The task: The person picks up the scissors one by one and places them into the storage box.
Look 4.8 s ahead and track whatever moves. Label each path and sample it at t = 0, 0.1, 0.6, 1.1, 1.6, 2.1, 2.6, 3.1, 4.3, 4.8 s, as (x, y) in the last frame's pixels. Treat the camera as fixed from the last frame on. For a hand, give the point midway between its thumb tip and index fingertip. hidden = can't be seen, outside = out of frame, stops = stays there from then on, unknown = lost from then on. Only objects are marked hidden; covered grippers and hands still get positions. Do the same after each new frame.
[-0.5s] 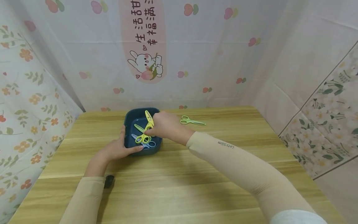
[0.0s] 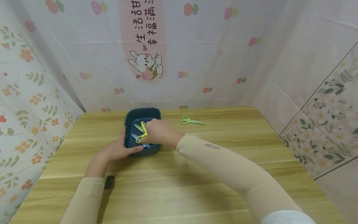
light green scissors: (192, 121) (192, 121) (192, 121) (192, 121) (192, 121) (193, 122) (190, 122) (184, 137) (200, 136) (200, 135)
right hand: (148, 142) (148, 143) (152, 135) (163, 127) (179, 124) (183, 127) (184, 131) (186, 150) (205, 146) (205, 146)

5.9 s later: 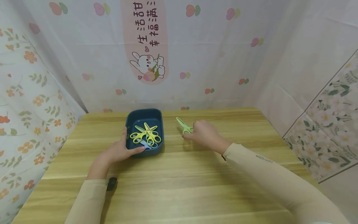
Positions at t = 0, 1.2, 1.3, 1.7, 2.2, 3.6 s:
light green scissors: (186, 128) (157, 118) (155, 119) (150, 128) stops
right hand: (192, 137) (161, 128) (159, 129) (154, 134) (159, 126) (196, 140)

